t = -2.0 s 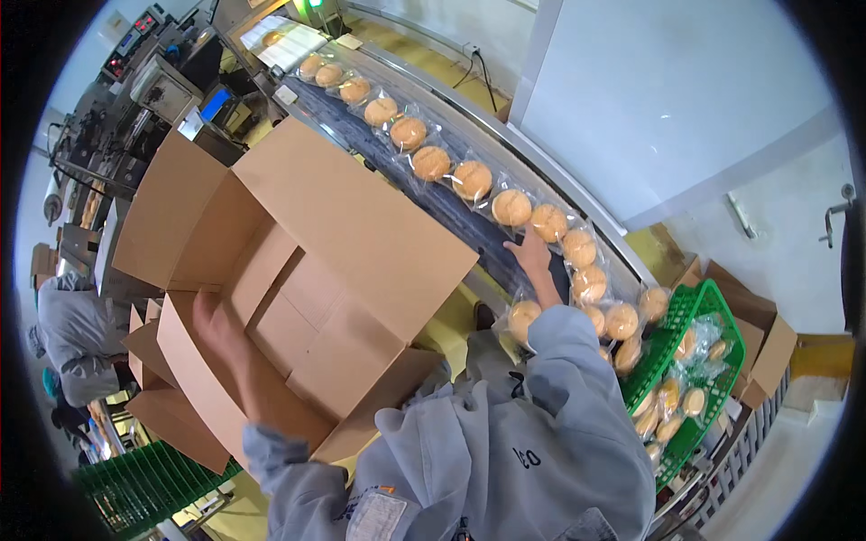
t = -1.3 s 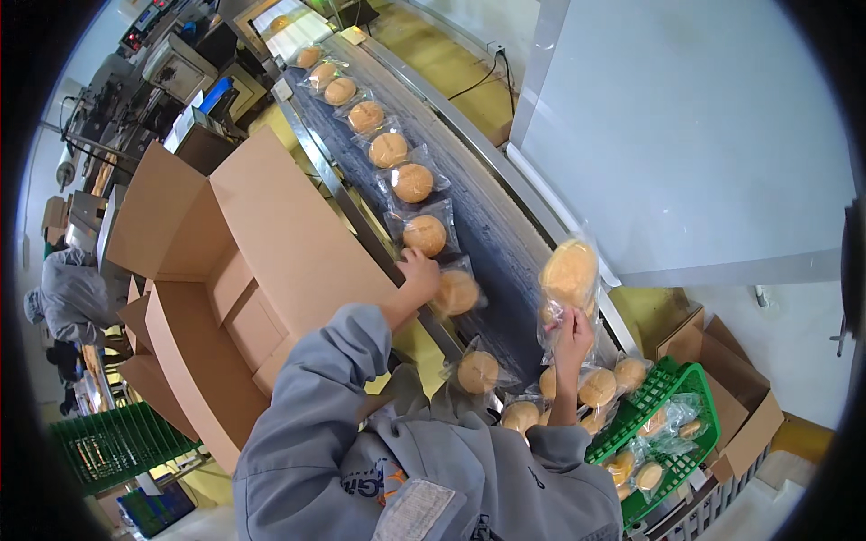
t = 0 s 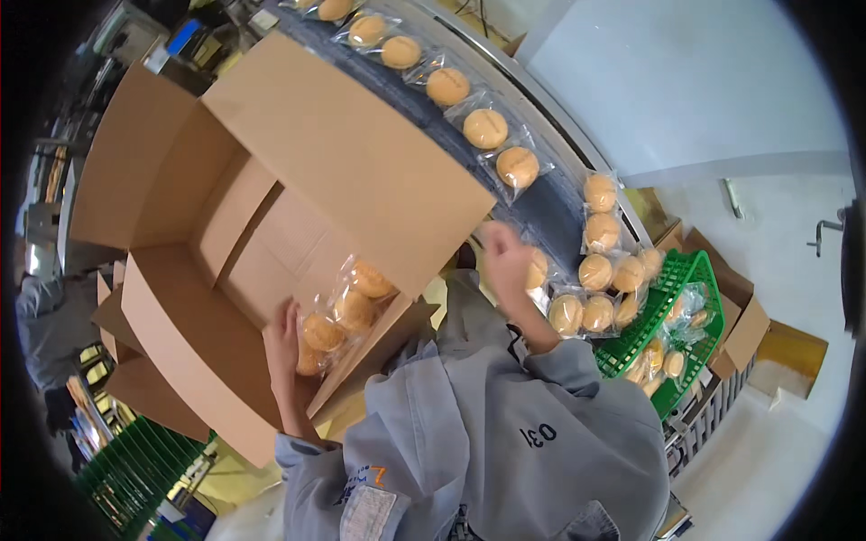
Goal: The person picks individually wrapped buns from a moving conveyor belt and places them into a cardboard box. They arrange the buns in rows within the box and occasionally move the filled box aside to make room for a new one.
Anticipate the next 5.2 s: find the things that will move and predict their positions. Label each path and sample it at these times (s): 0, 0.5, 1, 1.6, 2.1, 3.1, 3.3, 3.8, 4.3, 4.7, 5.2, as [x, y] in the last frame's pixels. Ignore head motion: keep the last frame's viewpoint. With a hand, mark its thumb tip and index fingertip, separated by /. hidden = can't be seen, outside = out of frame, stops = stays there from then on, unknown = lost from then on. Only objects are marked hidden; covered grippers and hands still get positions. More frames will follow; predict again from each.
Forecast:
pair of wrapped buns: [467, 108] [496, 140] [481, 166] [281, 162] [283, 313] stops
pair of wrapped buns: hidden [558, 221] [562, 234] [480, 161] [328, 260] hidden hidden [331, 257] stops
pair of wrapped buns: hidden hidden hidden hidden hidden [461, 117] [475, 127] [385, 86] [254, 276] stops
pair of wrapped buns: hidden hidden hidden hidden hidden [544, 210] [552, 214] [528, 124] [296, 214] [304, 219] [304, 219]
left hand: [297, 311]/[297, 304] [523, 141]/[523, 138] [473, 156]/[471, 146] [250, 205]/[265, 205] [301, 328]/[296, 329] [469, 128]/[464, 123] [462, 133]/[455, 133] [322, 126]/[337, 126] [264, 293]/[262, 291] [262, 389]/[246, 383] unknown
right hand: [466, 259]/[468, 252] [550, 236]/[554, 245] [546, 237]/[552, 241] [517, 190]/[514, 196] [347, 277]/[352, 273] [518, 212]/[538, 220] [527, 214]/[539, 223] [542, 153]/[532, 172] [305, 239]/[309, 236] [298, 333]/[288, 326] [346, 378]/[326, 382]

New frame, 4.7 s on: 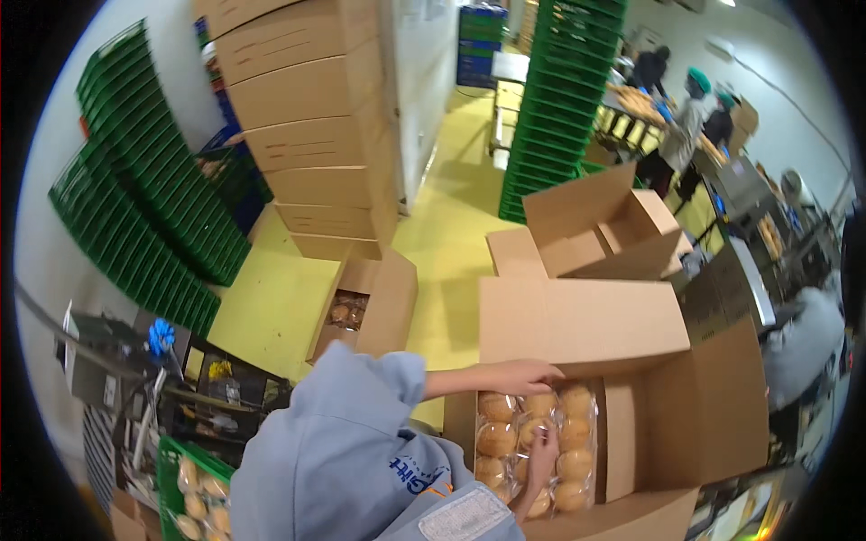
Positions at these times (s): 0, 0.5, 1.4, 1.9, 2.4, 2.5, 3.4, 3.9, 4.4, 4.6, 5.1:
pair of wrapped buns: hidden hidden hidden hidden outside outside outside [687, 419] [653, 403] [613, 403] [620, 400]
pair of wrapped buns: hidden hidden hidden hidden outside outside outside outside [655, 467] [617, 466] [624, 461]
left hand: [544, 392]/[557, 376] [213, 87]/[194, 57] [227, 217]/[216, 194] [344, 201]/[331, 207] outside outside outside [669, 405]/[664, 408] [635, 398]/[635, 397] [591, 403]/[600, 394] outside
right hand: [533, 431]/[542, 423] [473, 432]/[486, 413] [470, 436]/[484, 412] [472, 435]/[488, 413] [482, 514]/[490, 508] outside outside outside [626, 484]/[626, 481] [592, 469]/[592, 469] outside

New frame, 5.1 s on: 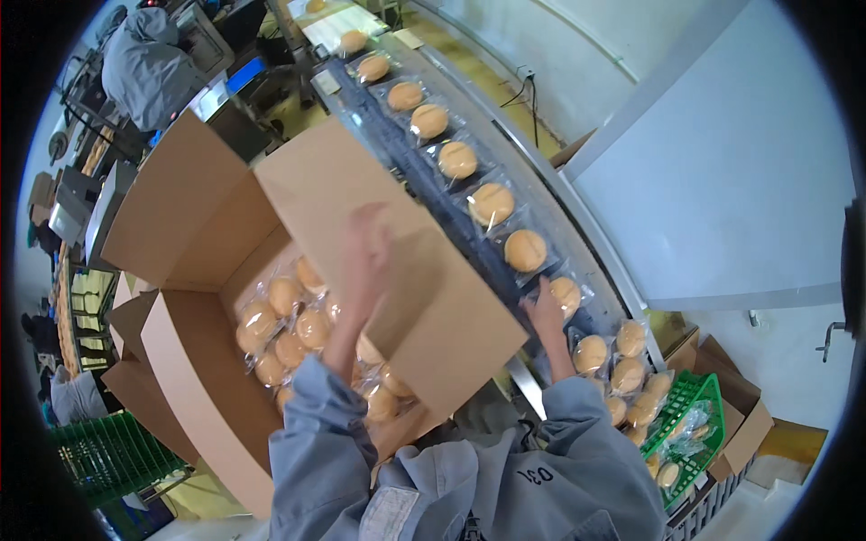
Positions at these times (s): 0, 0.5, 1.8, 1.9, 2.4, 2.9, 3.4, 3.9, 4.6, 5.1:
pair of wrapped buns: [475, 183] [493, 209] [237, 301] stops
pair of wrapped buns: [544, 273] [558, 272] [275, 260] stops
pair of wrapped buns: hidden hidden hidden hidden [495, 214] [495, 214] [536, 224] [269, 361] [334, 443] [334, 443]
pair of wrapped buns: hidden hidden hidden hidden hidden [564, 315] [578, 310] [445, 322] [390, 405] [390, 405]
left hand: [391, 234]/[385, 212] [473, 222]/[468, 220] [277, 324]/[262, 313] [272, 319]/[255, 308] [287, 280]/[256, 270] [487, 249]/[486, 237] [514, 230]/[516, 233] [273, 386]/[285, 389] [348, 406]/[348, 395] [527, 285]/[524, 276]
right hand: [530, 293]/[536, 289] [555, 295]/[562, 283] [300, 315]/[288, 293] [298, 310]/[287, 287] [448, 389]/[445, 377] [555, 329]/[565, 331] [588, 313]/[583, 317] [485, 336]/[473, 348] [492, 429]/[491, 418] [570, 442]/[598, 431]

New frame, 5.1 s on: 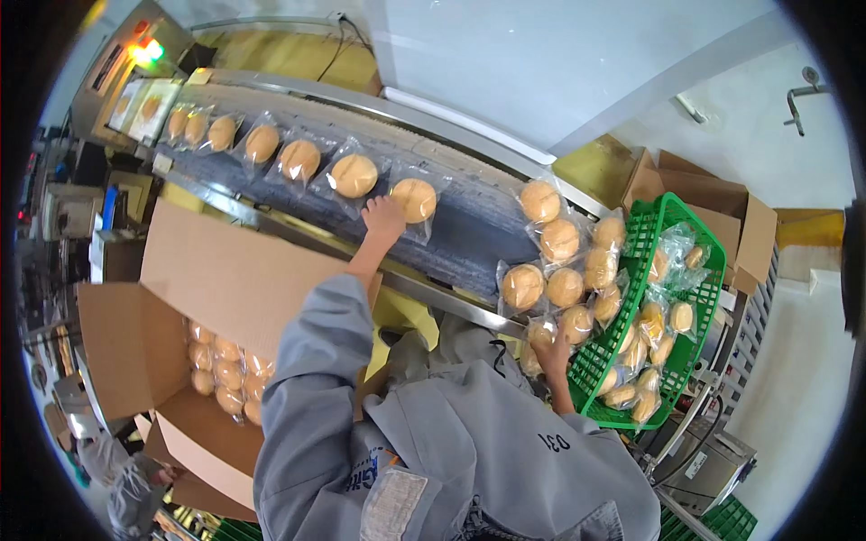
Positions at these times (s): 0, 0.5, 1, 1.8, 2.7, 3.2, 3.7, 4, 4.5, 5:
pair of wrapped buns: [383, 188] [387, 190] [258, 232] [283, 425] [276, 429] stops
pair of wrapped buns: hidden hidden [491, 227] [290, 360] hidden hidden [288, 363] stops
pair of wrapped buns: hidden hidden hidden [311, 217] [349, 180] [375, 178] [201, 370] [247, 412] hidden hidden
pair of wrapped buns: hidden hidden hidden hidden [461, 225] [477, 217] [220, 343] [242, 364] hidden hidden
pair of wrapped buns: hidden hidden hidden hidden hidden hidden hidden hidden [297, 187] [412, 201]
left hand: [393, 211]/[388, 204] [376, 201]/[374, 197] [236, 285]/[243, 263] [291, 430]/[293, 430] [368, 172]/[369, 166] [377, 189]/[374, 191] [210, 407]/[215, 398] [257, 414]/[258, 415] [245, 335]/[238, 320] [410, 226]/[409, 218]
right hand: [535, 342]/[561, 317] [505, 209]/[520, 188] [481, 261]/[496, 252] [303, 377]/[306, 368] [453, 246]/[462, 242] [471, 228]/[482, 230] [277, 322]/[278, 329] [263, 360]/[264, 355] [379, 297]/[376, 287] [537, 219]/[563, 195]

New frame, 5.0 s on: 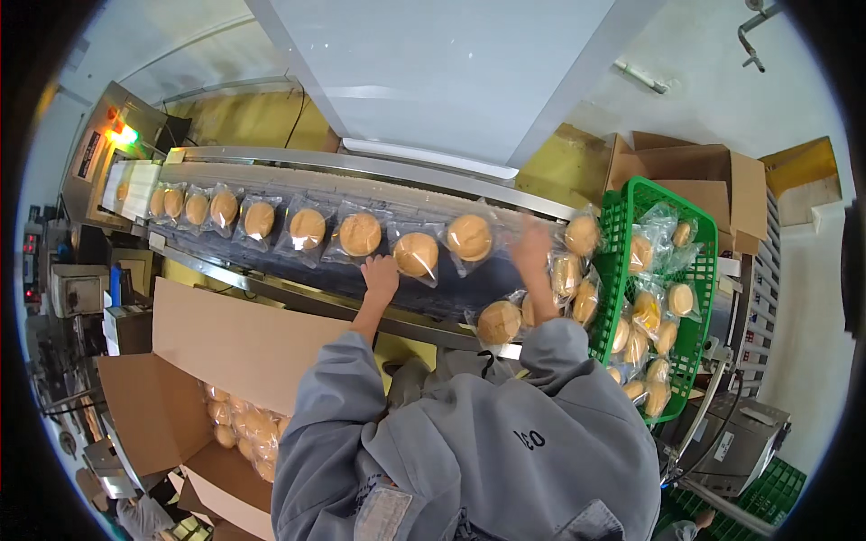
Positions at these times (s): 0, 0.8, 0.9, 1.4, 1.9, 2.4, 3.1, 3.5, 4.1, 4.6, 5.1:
pair of wrapped buns: [388, 245] [362, 314] [342, 325] [202, 460] [241, 437] [241, 444] stops
pair of wrapped buns: hidden [514, 241] [512, 242] [197, 369] [229, 397] stops
pair of wrapped buns: hidden hidden hidden hidden hidden [309, 256] [371, 232] [197, 417] [218, 427] stops
pair of wrapped buns: hidden hidden hidden hidden hidden [436, 276] [474, 243] [218, 310] [216, 352] hidden hidden
left hand: [391, 268]/[389, 261] [324, 325]/[340, 321] [304, 340]/[320, 335] [218, 478]/[223, 471] [258, 443]/[249, 446] [300, 281]/[292, 269] [367, 240]/[366, 241] [212, 438]/[218, 432] [316, 516]/[310, 510] outside outside
right hand: [508, 238]/[528, 209] [531, 226]/[530, 224] [529, 229]/[532, 228] [222, 358]/[224, 357] [255, 402]/[251, 396] [426, 289]/[430, 272] [466, 253]/[481, 254] [238, 337]/[244, 340] [256, 369]/[243, 366] [325, 511]/[307, 505] [368, 489]/[341, 496]

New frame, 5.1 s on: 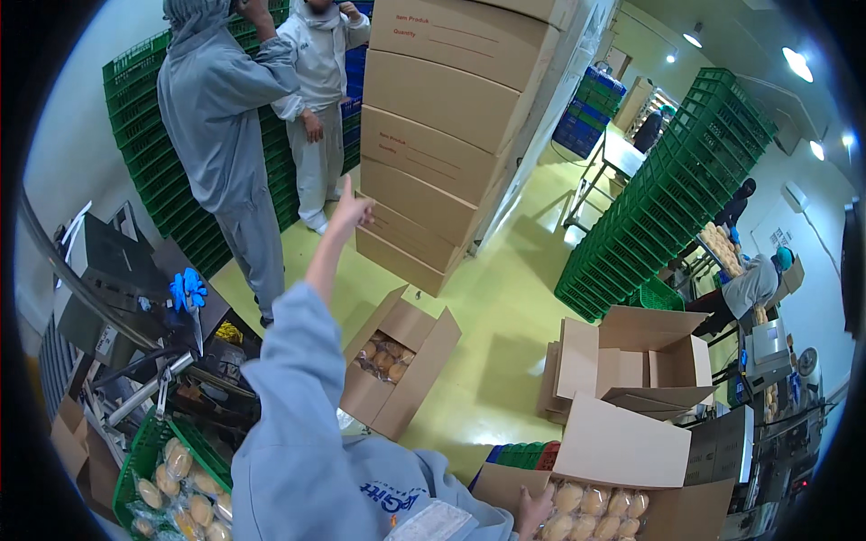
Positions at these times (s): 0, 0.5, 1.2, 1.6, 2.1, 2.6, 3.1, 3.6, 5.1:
pair of wrapped buns: hidden hidden outside outside outside outside [551, 517] hidden outside
left hand: [366, 201]/[340, 177] [378, 224]/[390, 205] outside outside outside outside [541, 508]/[540, 499] outside outside
right hand: [521, 491]/[552, 485] [521, 483]/[541, 492] outside outside outside unknown

